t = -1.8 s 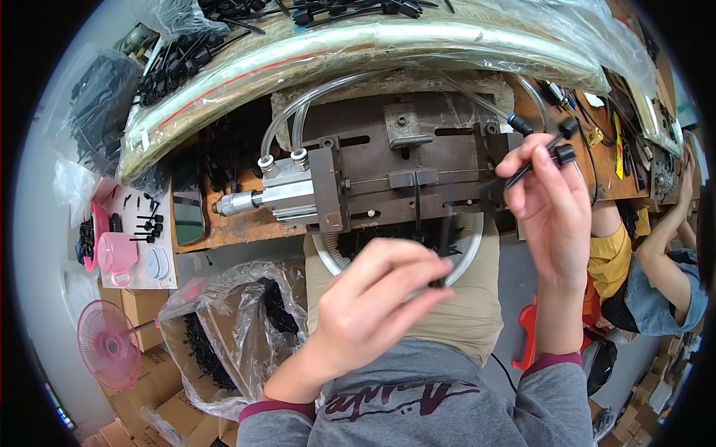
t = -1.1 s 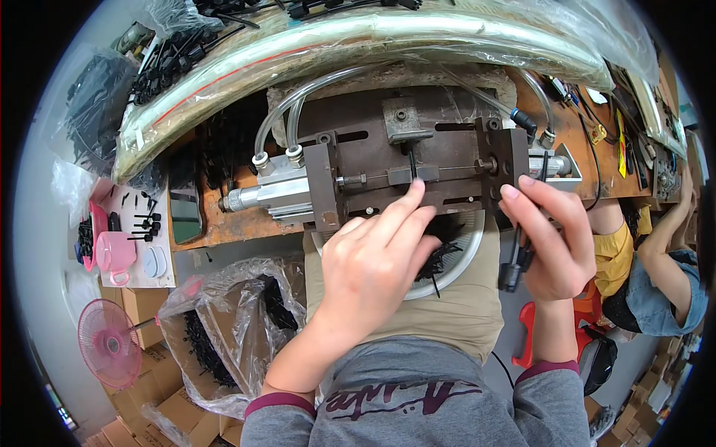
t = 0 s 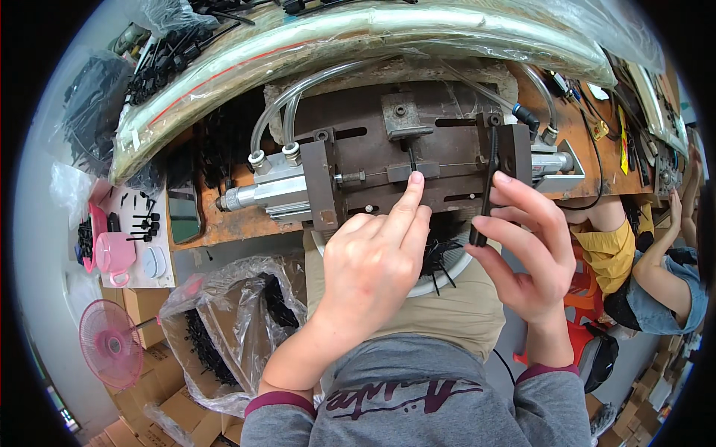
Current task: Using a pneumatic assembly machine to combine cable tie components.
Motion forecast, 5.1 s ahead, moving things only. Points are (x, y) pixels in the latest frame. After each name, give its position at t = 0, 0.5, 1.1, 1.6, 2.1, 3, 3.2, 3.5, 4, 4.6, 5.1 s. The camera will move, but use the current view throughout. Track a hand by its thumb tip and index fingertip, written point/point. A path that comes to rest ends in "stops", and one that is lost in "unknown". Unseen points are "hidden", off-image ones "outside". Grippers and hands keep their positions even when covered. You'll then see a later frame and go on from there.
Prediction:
black plastic stem with knob head: (487, 192) (376, 209) (400, 248) (434, 263) hidden hidden hidden hidden hidden hidden hidden
black plastic stem with knob head: hidden hidden hidden hidden hidden hidden hidden (187, 51) (200, 69) (447, 250) (443, 256)
left hand: (416, 234)/(417, 212) (382, 266)/(379, 241) (392, 311)/(393, 284) (430, 314)/(432, 294) (155, 215)/(130, 202) (167, 70)/(165, 50) (178, 64)/(177, 45) (187, 59)/(185, 42) (210, 116)/(192, 64) (413, 319)/(420, 296) (410, 317)/(416, 297)
right hand: (474, 245)/(485, 220) (435, 238)/(431, 222) (433, 226)/(422, 202) (451, 196)/(431, 207) (568, 128)/(540, 118) (528, 211)/(527, 196) (525, 216)/(525, 202) (510, 225)/(510, 211) (502, 218)/(487, 206) (477, 192)/(452, 212) (466, 213)/(441, 211)

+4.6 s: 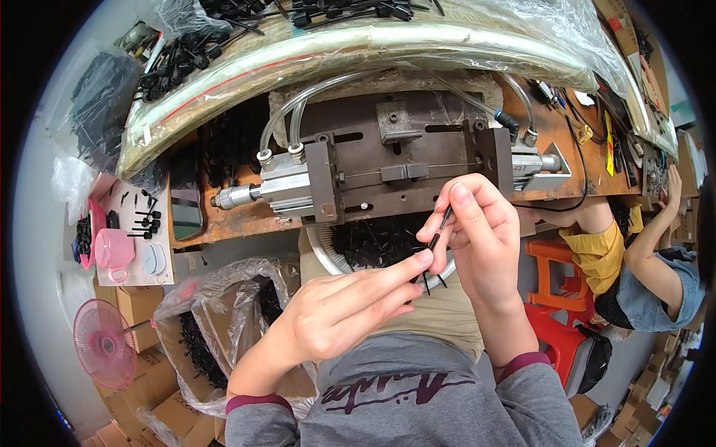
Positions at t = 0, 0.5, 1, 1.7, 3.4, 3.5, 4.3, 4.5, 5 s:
black plastic stem with knob head: (435, 240) (431, 245) (431, 252) (401, 163) hidden hidden hidden hidden hidden
black plastic stem with knob head: hidden hidden hidden hidden (455, 113) (450, 128) (404, 171) (403, 166) (405, 163)
black plastic stem with knob head: hidden hidden hidden hidden (469, 125) (458, 140) (458, 228) (476, 227) (485, 232)
black plastic stem with knob head: hidden hidden hidden hidden (481, 119) (473, 147) (472, 227) (486, 227) (491, 233)
left hand: (405, 307)/(411, 283) (402, 306)/(408, 284) (406, 311)/(409, 288) (411, 241)/(408, 220) (418, 216)/(423, 179) (415, 216)/(425, 178) (404, 243)/(410, 221) (403, 234)/(407, 213) (415, 245)/(419, 209)
right hand: (460, 187)/(438, 205) (451, 205)/(429, 204) (447, 220)/(427, 221) outside (479, 42)/(467, 63) (459, 88)/(451, 108) (460, 217)/(454, 209) (487, 230)/(481, 214) (494, 220)/(492, 209)

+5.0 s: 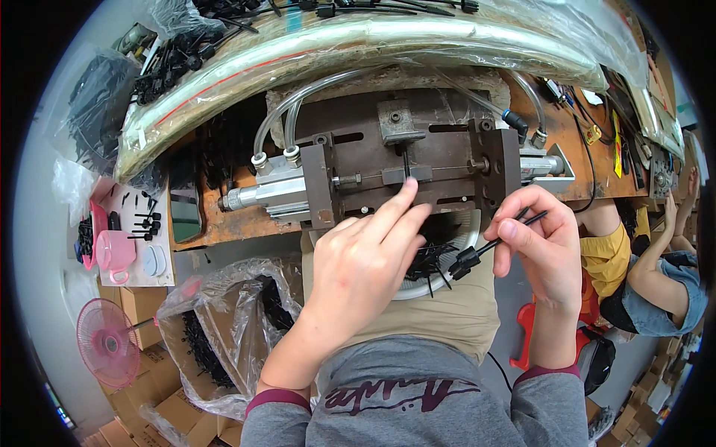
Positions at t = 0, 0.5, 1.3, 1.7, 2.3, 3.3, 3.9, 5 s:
black plastic stem with knob head: (490, 242) (434, 222) (406, 165) (411, 202) hidden hidden hidden hidden
black plastic stem with knob head: (497, 241) (483, 216) (490, 225) (471, 238) (460, 250) (448, 249) (443, 256) (354, 298)
left hand: (417, 251)/(422, 214) (433, 285)/(436, 248) (414, 235)/(411, 213) (446, 303)/(458, 277) (433, 310)/(438, 288) (427, 318)/(426, 297) (427, 322)/(425, 298) (366, 353)/(346, 317)
right hand: (500, 228)/(498, 215) (491, 206)/(493, 158) (500, 219)/(495, 175) (491, 210)/(465, 187) (480, 217)/(463, 218) (479, 209)/(450, 206) (463, 225)/(436, 224) (430, 88)/(393, 81)

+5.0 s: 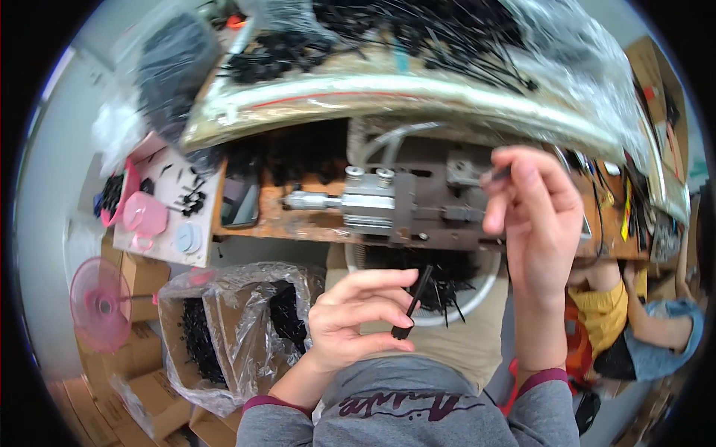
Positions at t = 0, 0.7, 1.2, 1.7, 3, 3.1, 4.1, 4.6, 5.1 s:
black plastic stem with knob head: (414, 304) (273, 236) hidden hidden hidden hidden hidden hidden hidden
black plastic stem with knob head: hidden hidden hidden (476, 76) (482, 288) (483, 287) (484, 286) (479, 290) (476, 289)
left hand: (414, 353)/(404, 319) (291, 266)/(250, 241) (286, 30)/(266, 15) (439, 193)/(450, 154) (448, 314)/(463, 276) (454, 326)/(466, 297) (453, 344)/(461, 323) stops
right hand: (520, 161)/(496, 148) outside (499, 53)/(495, 41) (485, 79)/(483, 61) (493, 286)/(490, 274) (496, 278)/(491, 265) (512, 251)/(486, 258) (500, 263)/(480, 265) (489, 269)/(474, 268)

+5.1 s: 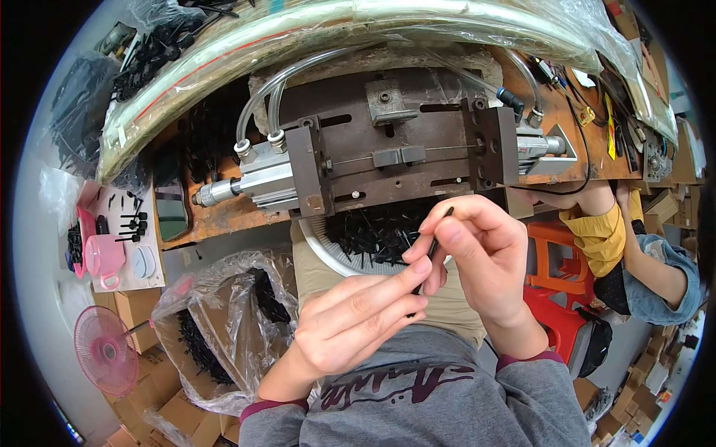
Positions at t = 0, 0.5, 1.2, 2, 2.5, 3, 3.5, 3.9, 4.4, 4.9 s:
black plastic stem with knob head: (431, 253) (403, 152) (407, 140) (424, 260) hidden hidden hidden hidden hidden hidden
black plastic stem with knob head: hidden hidden hidden hidden hidden hidden hidden outside (454, 116) (464, 182)
left hand: (417, 316)/(415, 294) (412, 226)/(411, 205) (411, 214)/(410, 199) (422, 300)/(422, 282) (406, 310)/(409, 293) (405, 312)/(411, 284) (417, 321)/(427, 304) unknown
right hand: (441, 226)/(421, 226) (501, 339)/(505, 316) outside unknown

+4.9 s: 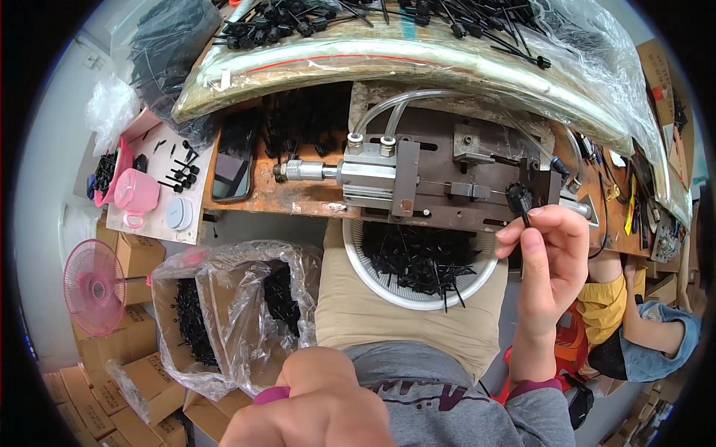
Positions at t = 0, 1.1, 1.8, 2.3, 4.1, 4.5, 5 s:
black plastic stem with knob head: (524, 218) (478, 275) (469, 279) (379, 265) hidden hidden hidden
bunch of black plastic stems: hidden hidden hidden hidden (518, 45) (562, 93) (526, 197)
left hand: outside (452, 329)/(461, 298) (453, 332)/(458, 307) (390, 316)/(380, 290) (413, 241)/(425, 197) (456, 237)/(463, 180) (468, 288)/(473, 225)
right hand: (524, 236)/(530, 214) (481, 264)/(484, 269) (474, 260)/(471, 259) outside (533, 59)/(532, 49) (562, 86)/(544, 80) (498, 209)/(495, 197)

